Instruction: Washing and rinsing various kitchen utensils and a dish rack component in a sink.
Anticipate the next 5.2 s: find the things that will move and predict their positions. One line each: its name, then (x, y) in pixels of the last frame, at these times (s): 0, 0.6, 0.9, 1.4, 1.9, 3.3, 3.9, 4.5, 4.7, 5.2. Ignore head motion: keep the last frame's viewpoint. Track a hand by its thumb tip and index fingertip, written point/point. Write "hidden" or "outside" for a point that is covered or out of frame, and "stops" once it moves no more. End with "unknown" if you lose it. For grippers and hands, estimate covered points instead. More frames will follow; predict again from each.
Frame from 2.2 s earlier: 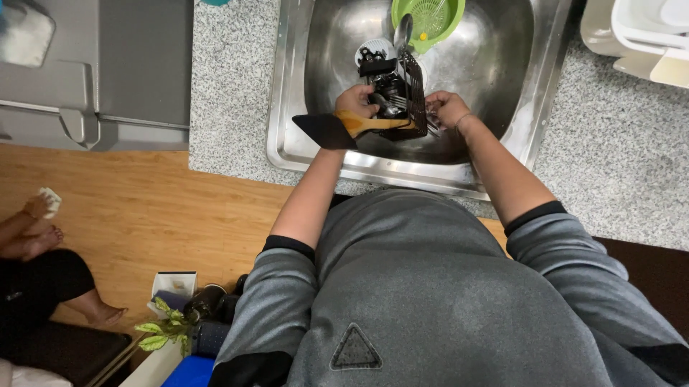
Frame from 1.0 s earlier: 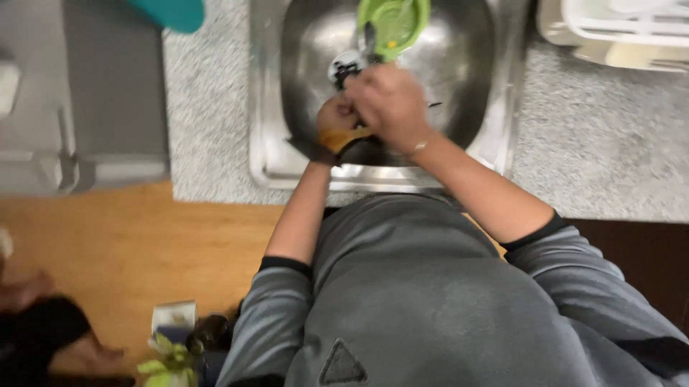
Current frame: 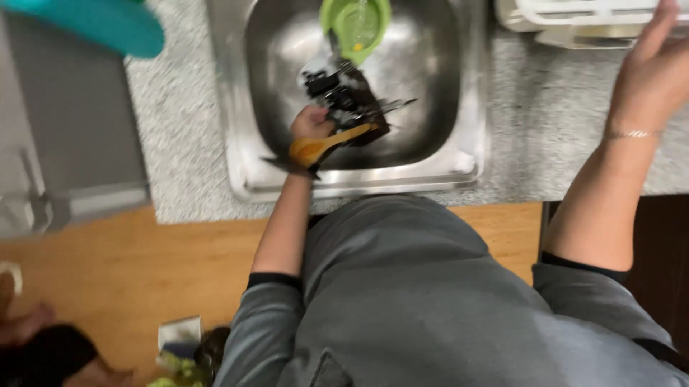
black utensil caddy with utensils: (355, 105) (349, 92) (342, 94) (354, 96) (354, 105) (355, 109) (354, 93) (353, 93) (354, 105) (352, 108)
left hand: (329, 123)/(327, 111) (332, 125)/(324, 112) (319, 114)/(306, 107) (321, 110)/(326, 105) (330, 127)/(320, 108) (325, 131)/(322, 110) (338, 132)/(324, 105) (339, 130)/(324, 103) (333, 125)/(322, 105) (335, 134)/(318, 105)
right hand: (671, 2)/(657, 52) (338, 121)/(329, 111) (337, 122)/(329, 119) (333, 115)/(327, 121) (317, 121)/(311, 121) unknown

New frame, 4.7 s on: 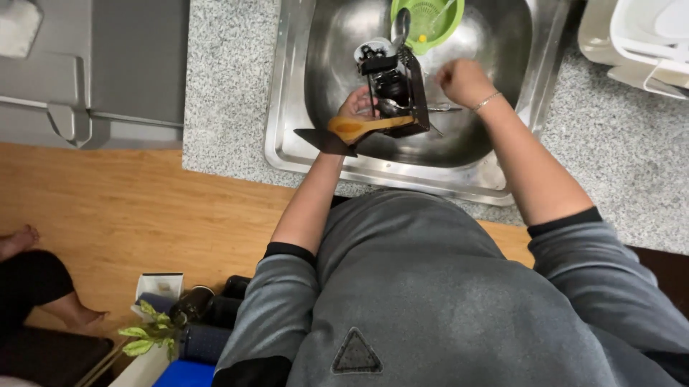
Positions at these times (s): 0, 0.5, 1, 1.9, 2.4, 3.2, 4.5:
bunch of metal spoons and forks: (444, 108) (432, 113) (441, 104) (454, 98) outside (656, 101) (656, 101)
left hand: (376, 110)/(369, 88) (374, 120)/(363, 87) (370, 124)/(360, 92) (363, 119)/(356, 92) (360, 125)/(351, 95) (360, 126)/(351, 96) (366, 120)/(354, 96)
right hand: (443, 84)/(436, 87) (433, 114)/(423, 112) (453, 104)/(445, 102) (478, 94)/(468, 84) outside outside (457, 108)/(457, 111)

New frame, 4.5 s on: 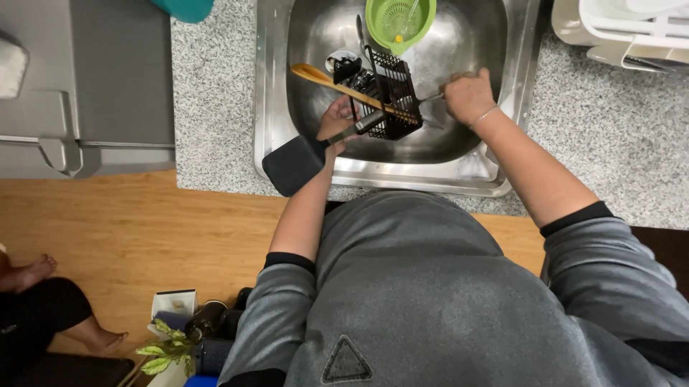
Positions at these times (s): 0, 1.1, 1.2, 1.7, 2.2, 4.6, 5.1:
black utensil caddy with utensils: (389, 96) (380, 92) (380, 93) (383, 91) (381, 89) (380, 90) (373, 93)
metal spoon: (433, 98) (413, 95) (412, 95) (410, 94) (408, 92) hidden hidden
left hand: (361, 117)/(348, 94) (361, 110)/(355, 91) (363, 109)/(358, 91) (361, 117)/(356, 100) (353, 109)/(353, 109) (357, 106)/(354, 100) (350, 112)/(347, 102)
right hand: (451, 96)/(451, 100) (418, 75)/(415, 81) (423, 72)/(419, 80) (420, 77)/(421, 78) (408, 87)/(411, 83) unknown

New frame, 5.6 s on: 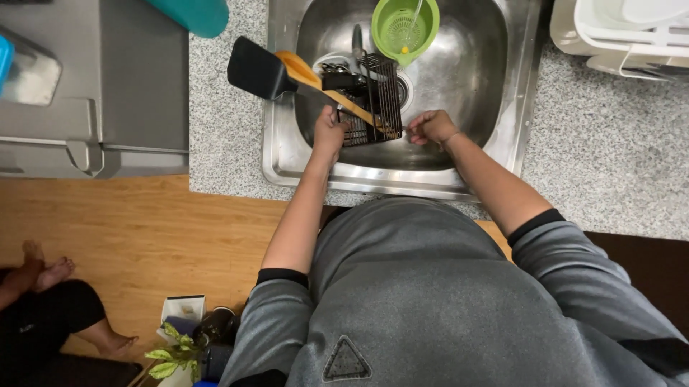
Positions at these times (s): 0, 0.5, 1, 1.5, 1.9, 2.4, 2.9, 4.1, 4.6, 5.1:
black utensil caddy with utensils: (370, 101) (359, 97) (363, 104) (377, 100) (374, 93) (379, 92) (391, 92) (379, 107) (376, 99) (368, 105)
thin metal utensil: (407, 129) (395, 116) (383, 124) hidden hidden hidden (487, 90) hidden hidden hidden
left hand: (351, 123)/(341, 99) (340, 115)/(333, 100) (351, 113)/(343, 95) (360, 119)/(358, 89) (392, 106)/(377, 88) (383, 95)/(383, 91) (393, 101)/(384, 70) (364, 122)/(356, 97) (364, 108)/(355, 92) (365, 82)/(343, 56)
right hand: (415, 129)/(409, 127) (391, 120)/(389, 112) (381, 112)/(379, 119) (388, 116)/(382, 124) (384, 116)/(379, 124) (392, 117)/(391, 109) (478, 91)/(460, 85) outside (586, 81)/(584, 70) (414, 59)/(419, 54)

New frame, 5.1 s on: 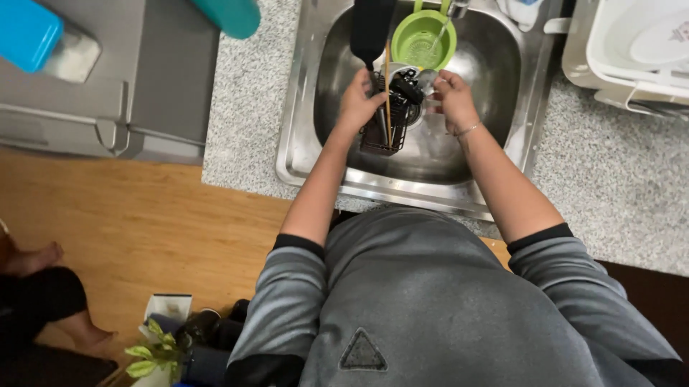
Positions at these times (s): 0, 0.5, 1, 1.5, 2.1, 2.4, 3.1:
black utensil caddy with utensils: (388, 116) (387, 116) (378, 118) (365, 107) (383, 117) (363, 111) (387, 104)
left hand: (387, 94)/(367, 68) (380, 131)/(367, 96) (359, 128)/(361, 108) (345, 114)/(348, 84) (363, 120)/(364, 92) (341, 126)/(336, 91) (360, 124)/(355, 92)
right hand: (436, 77)/(440, 73) (423, 106)/(427, 89) (419, 116)/(418, 105) (448, 110)/(445, 100) (460, 89)/(460, 73) (473, 52)/(470, 42) outside

